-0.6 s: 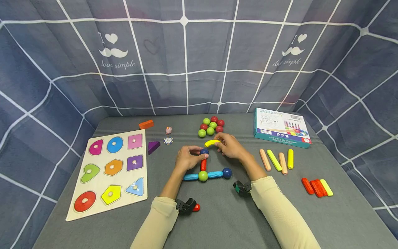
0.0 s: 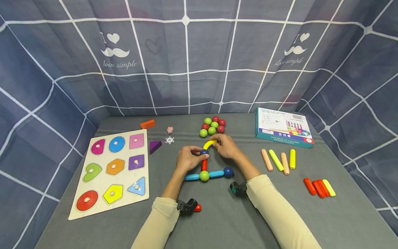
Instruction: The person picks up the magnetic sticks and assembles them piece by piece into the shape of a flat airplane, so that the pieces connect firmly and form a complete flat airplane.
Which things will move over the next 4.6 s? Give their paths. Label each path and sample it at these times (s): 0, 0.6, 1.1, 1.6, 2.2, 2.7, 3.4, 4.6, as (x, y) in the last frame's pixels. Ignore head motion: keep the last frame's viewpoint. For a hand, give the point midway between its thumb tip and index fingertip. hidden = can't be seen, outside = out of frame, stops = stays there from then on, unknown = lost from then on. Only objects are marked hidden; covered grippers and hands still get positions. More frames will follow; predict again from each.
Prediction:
red magnetic ball: (221, 129) (221, 129) (221, 129) (220, 130) (222, 143) stops
long peach magnetic stick: (267, 160) (267, 160) (267, 160) (267, 160) (267, 160) (267, 160) (267, 160) (244, 149)
right hand: (210, 142) (245, 147) (236, 149) (220, 132) (219, 145) (216, 145) (216, 143) (244, 155)

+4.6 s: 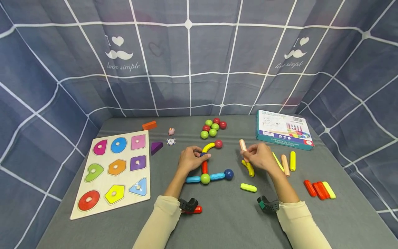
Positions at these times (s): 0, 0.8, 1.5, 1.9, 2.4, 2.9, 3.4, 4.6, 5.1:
long peach magnetic stick: (244, 150) (224, 155) (224, 158) (225, 159) (226, 159) (225, 158) (216, 154) stops
green magnetic ball: (213, 132) (213, 132) (213, 132) (213, 132) (213, 132) (213, 132) (213, 132) (213, 134) (211, 174)
magnetic stick and ball airplane assembly: (205, 178) (205, 179) (205, 179) (206, 179) (206, 180) (205, 176) (198, 174) stops
left hand: (204, 154) (204, 154) (205, 154) (204, 155) (187, 183) (188, 179) (188, 178) (189, 205) (188, 207)
right hand: (245, 156) (224, 160) (225, 164) (225, 165) (226, 166) (224, 170) (218, 169) (212, 131) (209, 176)

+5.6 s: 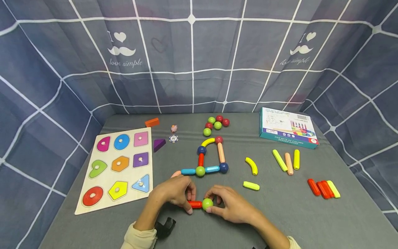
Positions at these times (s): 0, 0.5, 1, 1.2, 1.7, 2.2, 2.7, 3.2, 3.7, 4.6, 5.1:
red magnetic ball: (219, 140) (219, 140) (219, 140) (219, 140) (219, 140) (219, 140) (219, 140) (219, 140) (224, 142) (227, 143) (227, 143)
short lime magnetic stick: (251, 185) (250, 186) (250, 184) (245, 186) (238, 189) (222, 198) (219, 199) (220, 202) stops
left hand: (190, 210) (188, 208) (177, 184) (174, 178) (179, 177) (179, 176) (179, 176) (181, 174) (201, 174) (206, 200) (206, 207)
right hand: (204, 207) (247, 179) (246, 188) (241, 189) (233, 193) (217, 203) (217, 196) (228, 167) (229, 171) (229, 172) (242, 165)

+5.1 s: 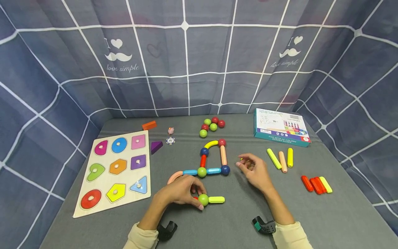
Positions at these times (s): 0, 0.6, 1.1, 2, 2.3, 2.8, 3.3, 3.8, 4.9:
short red magnetic stick: (307, 183) (307, 183) (305, 181) (224, 207) (208, 217) (204, 215) (205, 212) stops
right hand: (237, 164) (285, 160) (310, 182) (224, 207) (209, 218) (205, 217) (233, 176) (250, 164) (202, 134)

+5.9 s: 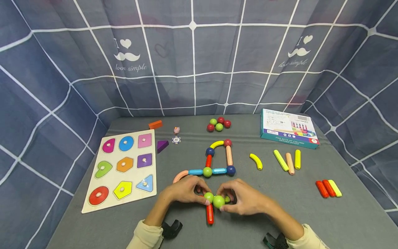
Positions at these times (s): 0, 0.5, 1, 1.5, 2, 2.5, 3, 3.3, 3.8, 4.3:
green magnetic ball: (218, 201) (218, 222) (216, 224) (198, 232) (183, 244) (191, 242) (210, 226) stops
right hand: (217, 204) (218, 227) (216, 229) (215, 231) outside outside (207, 233) (208, 231) (223, 181) (229, 131)

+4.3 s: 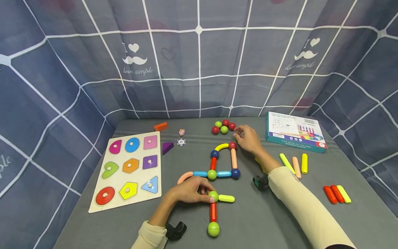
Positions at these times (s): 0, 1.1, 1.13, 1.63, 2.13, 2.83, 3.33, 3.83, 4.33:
green magnetic ball: (224, 129) (229, 131) (230, 132) (243, 189) (241, 197) stops
right hand: (234, 134) (227, 132) (228, 133) (240, 192) (238, 202) (246, 188) (325, 179) (326, 190) (312, 177)

